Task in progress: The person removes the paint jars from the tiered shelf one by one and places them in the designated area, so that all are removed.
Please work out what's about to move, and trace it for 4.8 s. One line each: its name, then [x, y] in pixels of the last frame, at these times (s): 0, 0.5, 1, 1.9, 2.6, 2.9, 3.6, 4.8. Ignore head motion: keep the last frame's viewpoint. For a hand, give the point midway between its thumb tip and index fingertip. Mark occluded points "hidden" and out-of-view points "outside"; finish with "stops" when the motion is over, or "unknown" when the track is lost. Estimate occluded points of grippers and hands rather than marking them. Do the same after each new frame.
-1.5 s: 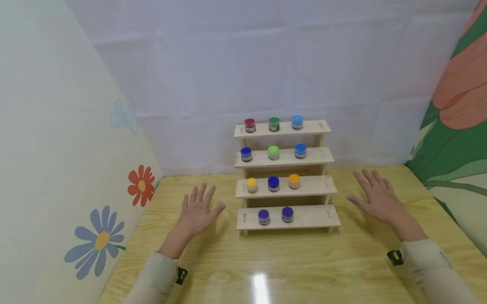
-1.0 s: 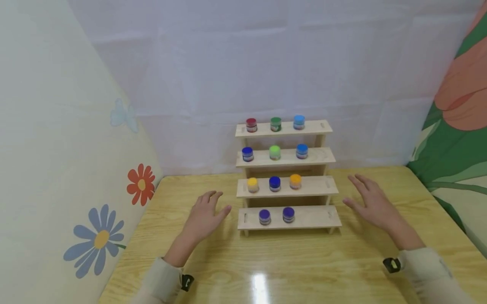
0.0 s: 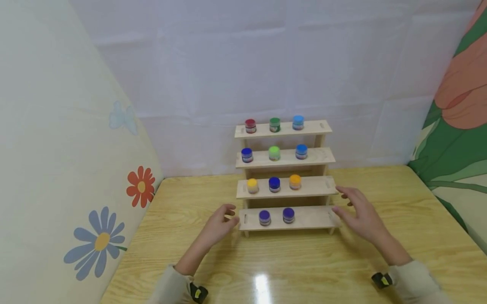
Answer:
purple paint jar: [288, 215] [288, 215] [288, 215] [288, 215] [288, 215] [288, 215] [289, 215] [299, 214]
right hand: [318, 196] [309, 201] [299, 203] [283, 206] [273, 210] [270, 211] [270, 212] [280, 213]

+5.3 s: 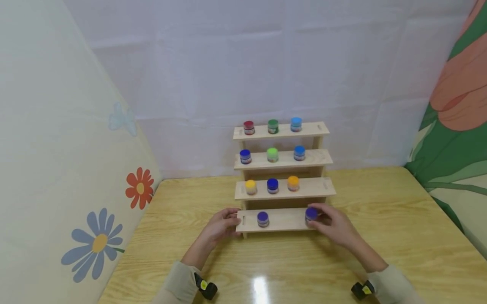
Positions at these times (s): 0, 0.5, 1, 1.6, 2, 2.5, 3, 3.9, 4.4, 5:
purple paint jar: [311, 215] [329, 214] [342, 208] [350, 199] [349, 194] [348, 192] stops
right hand: [292, 214] [309, 210] [322, 206] [330, 195] [328, 190] [328, 187] [327, 188] [328, 187] [334, 186] [315, 196]

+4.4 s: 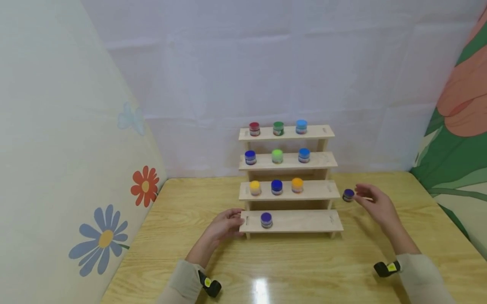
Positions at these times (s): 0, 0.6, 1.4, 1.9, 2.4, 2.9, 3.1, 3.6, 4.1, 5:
purple paint jar: [266, 220] [266, 220] [266, 220] [266, 220] [266, 220] [266, 220] [266, 220] [267, 220] [275, 221] [312, 216]
right hand: [338, 189] [319, 198] [285, 208] [270, 212] [258, 217] [251, 217] [249, 217] [249, 218] [257, 219] [294, 213]

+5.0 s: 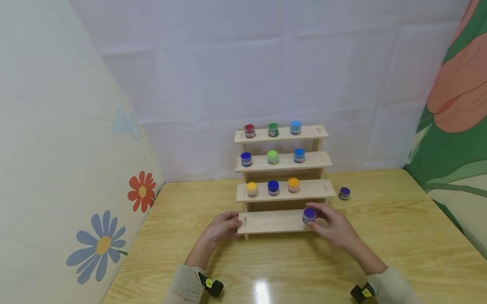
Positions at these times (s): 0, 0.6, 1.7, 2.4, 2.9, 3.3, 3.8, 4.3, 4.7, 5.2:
purple paint jar: [309, 215] [340, 206] [361, 194] [361, 191] [359, 192] stops
right hand: [291, 212] [321, 203] [343, 190] [343, 188] [341, 188] [339, 188] [338, 189] [343, 182] [338, 177] [323, 178]

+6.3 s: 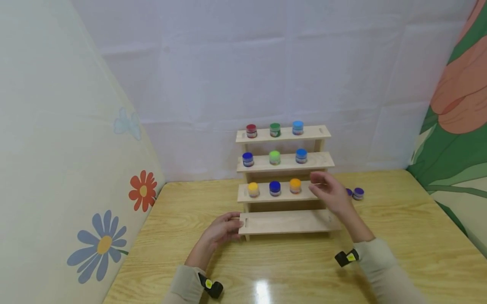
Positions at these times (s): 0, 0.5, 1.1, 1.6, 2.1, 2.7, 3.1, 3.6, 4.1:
orange paint jar: [295, 186] [295, 186] [295, 186] [295, 185] [295, 185] [303, 181] [313, 182] [330, 182] [350, 184]
right hand: [293, 179] [285, 180] [278, 181] [277, 181] [277, 183] [283, 177] [294, 178] [311, 178] [331, 179]

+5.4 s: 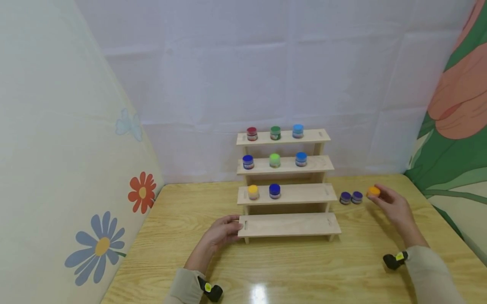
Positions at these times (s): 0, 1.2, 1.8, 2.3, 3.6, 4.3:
right hand: [354, 188] [350, 190] [357, 186] [343, 179] [288, 183] [274, 183]

